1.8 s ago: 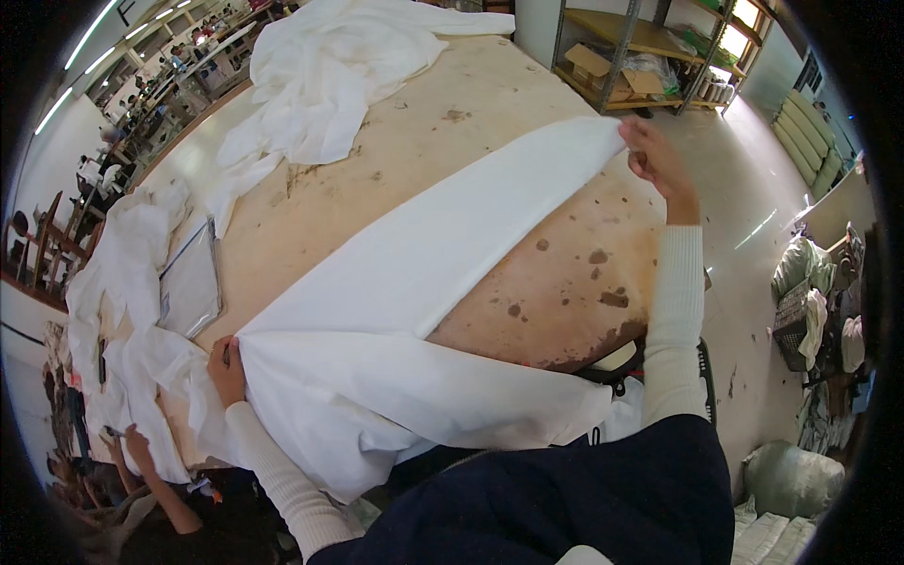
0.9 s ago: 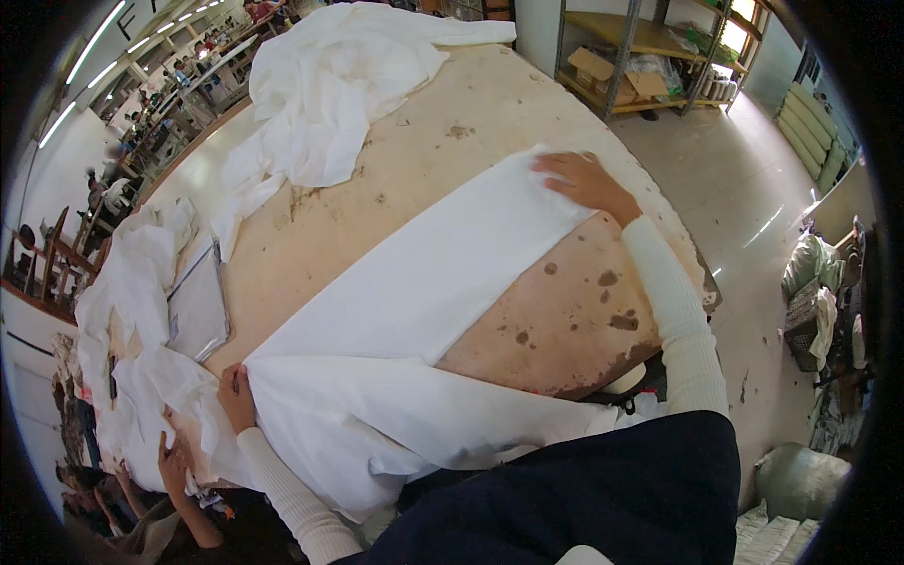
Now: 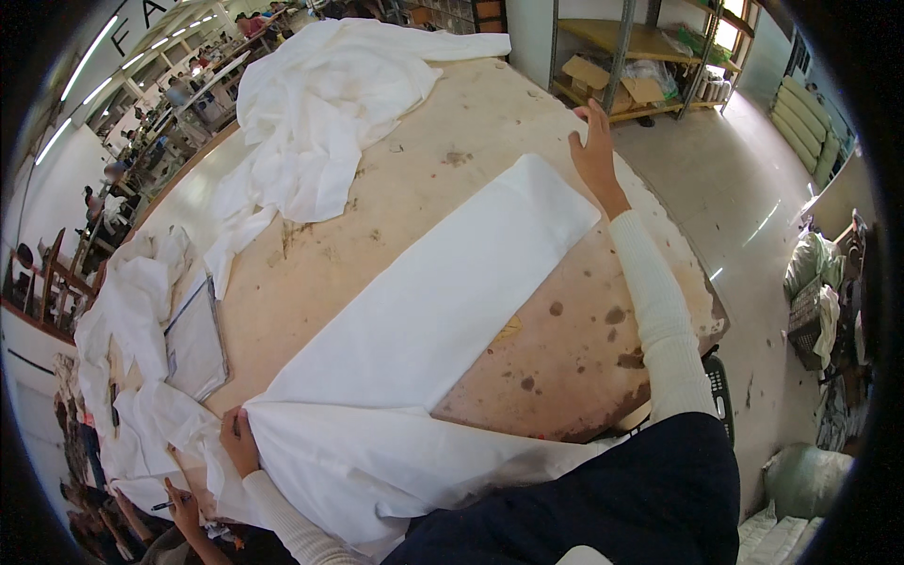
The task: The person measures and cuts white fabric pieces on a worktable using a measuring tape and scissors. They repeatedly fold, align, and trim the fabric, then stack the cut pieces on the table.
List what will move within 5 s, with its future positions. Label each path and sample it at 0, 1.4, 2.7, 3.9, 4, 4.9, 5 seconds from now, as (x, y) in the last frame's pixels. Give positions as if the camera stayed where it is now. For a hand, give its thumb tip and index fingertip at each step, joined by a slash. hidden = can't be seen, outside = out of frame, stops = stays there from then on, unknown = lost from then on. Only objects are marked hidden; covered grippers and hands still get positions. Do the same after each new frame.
white long-sleeved garment: (388, 388) (386, 390) (388, 388) (398, 395) (398, 395) (393, 351) (396, 350)
right hand: (570, 129)/(577, 108) (531, 168)/(518, 154) (581, 207)/(580, 184) (601, 454)/(614, 434) (594, 455)/(609, 435) (677, 256)/(670, 245) (642, 229)/(638, 235)

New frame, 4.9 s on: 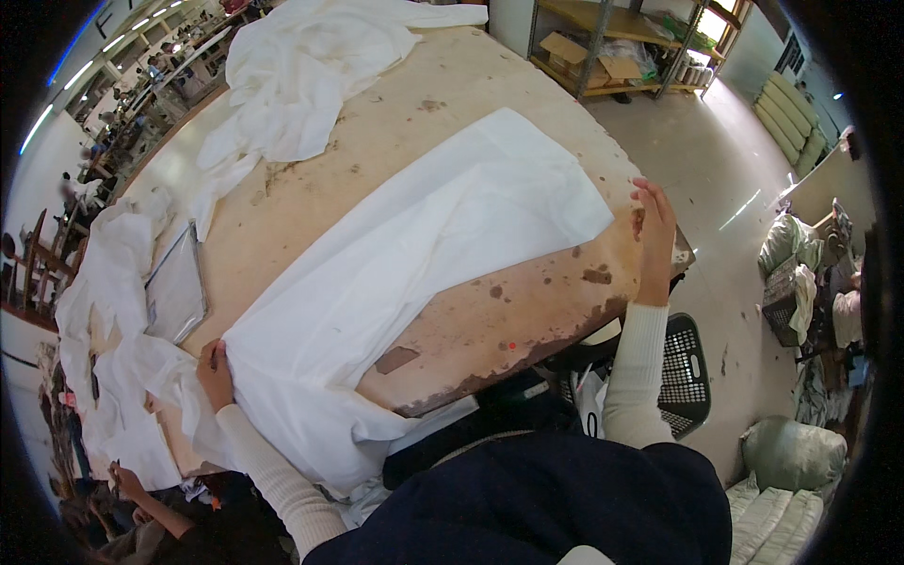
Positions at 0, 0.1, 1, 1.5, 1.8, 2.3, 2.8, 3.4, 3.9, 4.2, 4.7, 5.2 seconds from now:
right hand: (640, 188)/(634, 180) (606, 165)/(603, 173) (631, 103)/(626, 89) (618, 191)/(616, 187) (585, 150)/(586, 168) (543, 139)/(542, 140) (547, 137)/(551, 151) (597, 180)/(602, 190) (574, 76)/(573, 83) (563, 138)/(566, 140) (566, 150)/(568, 147) (569, 140)/(569, 131)

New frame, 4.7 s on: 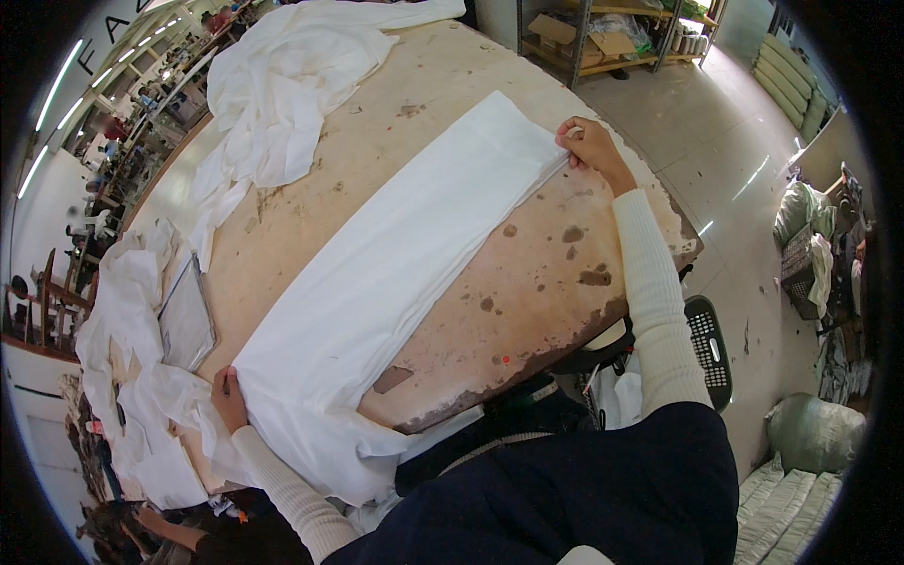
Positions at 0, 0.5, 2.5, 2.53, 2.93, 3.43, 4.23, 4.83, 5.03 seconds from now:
white long-sleeved garment: (367, 297) (369, 297) (362, 309) (363, 309) (356, 298) (355, 294) (329, 384) (352, 342) (367, 327)
left hand: (230, 369)/(231, 369) (231, 369)/(230, 368) (245, 388)/(242, 384) (244, 387)/(241, 384) (243, 386)/(240, 383) (239, 388)/(235, 379) (214, 372)/(214, 367) (225, 309)/(225, 307) (253, 296)/(248, 289)
right hand: (556, 140)/(559, 136) (557, 130)/(556, 120) (495, 110)/(506, 119) (496, 109)/(505, 116) (500, 99)/(497, 90) (496, 118)/(486, 111) (668, 119)/(674, 97) (631, 114)/(629, 88) (612, 127)/(615, 108)

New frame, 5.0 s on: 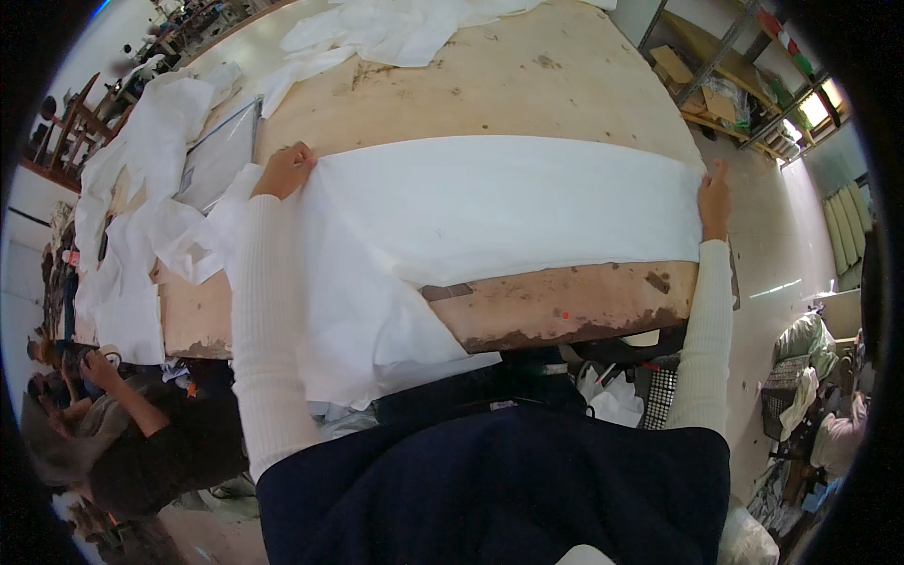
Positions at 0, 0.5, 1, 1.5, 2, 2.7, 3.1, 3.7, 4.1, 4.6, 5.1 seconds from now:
white long-sleeved garment: (438, 229) (441, 225) (427, 237) (432, 250) (442, 247) (409, 234) stops
red, green and grey measuring tape: hidden hidden hidden hidden hidden (532, 368) (582, 469) (616, 245) (568, 206) (514, 195) (487, 240)
left hand: (313, 156)/(310, 148) (397, 288)/(417, 233) (317, 169)/(318, 158) (318, 177)/(318, 173) (321, 168)/(320, 171) (481, 215)/(492, 201) (604, 369)/(651, 335) (561, 372)/(596, 358) (578, 409)/(585, 411) (347, 182)/(366, 170) (328, 176)/(325, 173)
right hand: (708, 176)/(717, 162) (668, 183)/(673, 162) (676, 181)/(676, 163) (705, 182)/(704, 171) (762, 201)/(766, 204) (558, 368)/(556, 358) (579, 430)/(566, 411) (608, 101)/(560, 96) (518, 48)/(514, 55) (415, 76)/(411, 87) (366, 164)/(373, 167)

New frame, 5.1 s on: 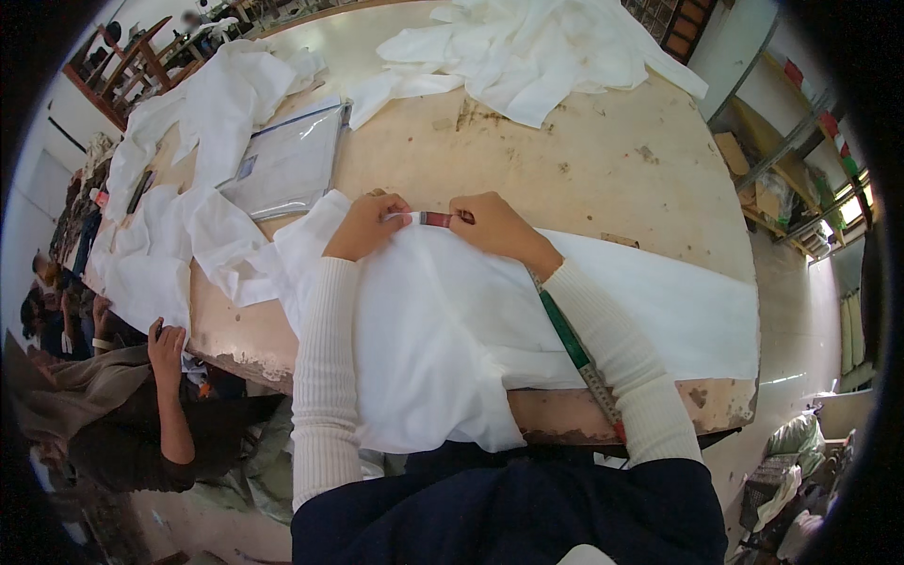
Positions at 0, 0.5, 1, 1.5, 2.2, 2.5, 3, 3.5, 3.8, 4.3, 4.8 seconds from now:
white long-sleeved garment: (480, 314) (491, 318) (509, 319) (520, 313) (602, 347) (602, 347) (602, 347) (531, 319) (532, 320) (527, 335) (532, 348)
red, green and grey measuring tape: (565, 336) (558, 338) (618, 269) (657, 263) (694, 271) (692, 507) (458, 482) (464, 466) stops
left hand: (408, 221)/(404, 215) (414, 218)/(403, 213) (395, 217)/(386, 217) (389, 215)/(383, 216) (587, 293)/(597, 243) (501, 538)/(518, 515) (270, 472)/(263, 467) (370, 440)/(366, 410) (547, 334)/(522, 257) (535, 341)/(522, 311) (530, 332)/(519, 311)
right hand: (456, 222)/(461, 225) (450, 220)/(454, 221) (697, 297)/(697, 282) (758, 287)/(758, 287) (763, 257)/(754, 233) (820, 455)/(841, 427) (725, 471)/(723, 458) (758, 345)/(767, 340) (710, 318)/(732, 272) (677, 399)/(695, 355) (665, 406)/(685, 367)

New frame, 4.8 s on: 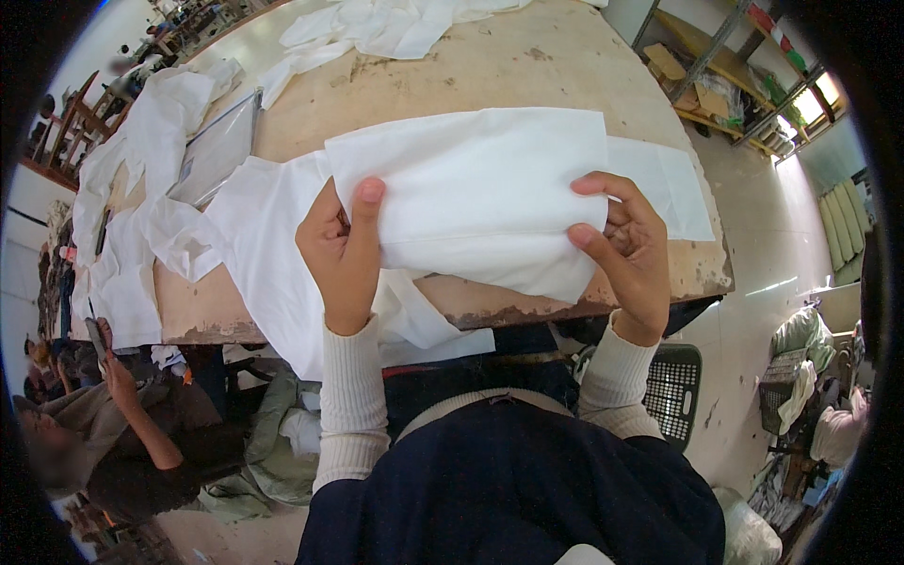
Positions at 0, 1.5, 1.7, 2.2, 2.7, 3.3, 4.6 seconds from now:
white long-sleeved garment: (431, 226) (431, 236) (412, 229) (413, 236) (418, 227) (407, 241) (427, 227)
left hand: (371, 172)/(376, 171) (388, 256)/(363, 199) (351, 267)/(343, 232) (411, 168)/(384, 127) (379, 160)/(390, 170) (381, 241)/(393, 218) (324, 164)/(321, 159)
right hand: (571, 231)/(575, 183) (607, 208)/(610, 181) (687, 230)/(716, 232) (564, 144)/(571, 86) (579, 165)/(590, 108) (582, 227)/(587, 185) (723, 227)/(728, 226)

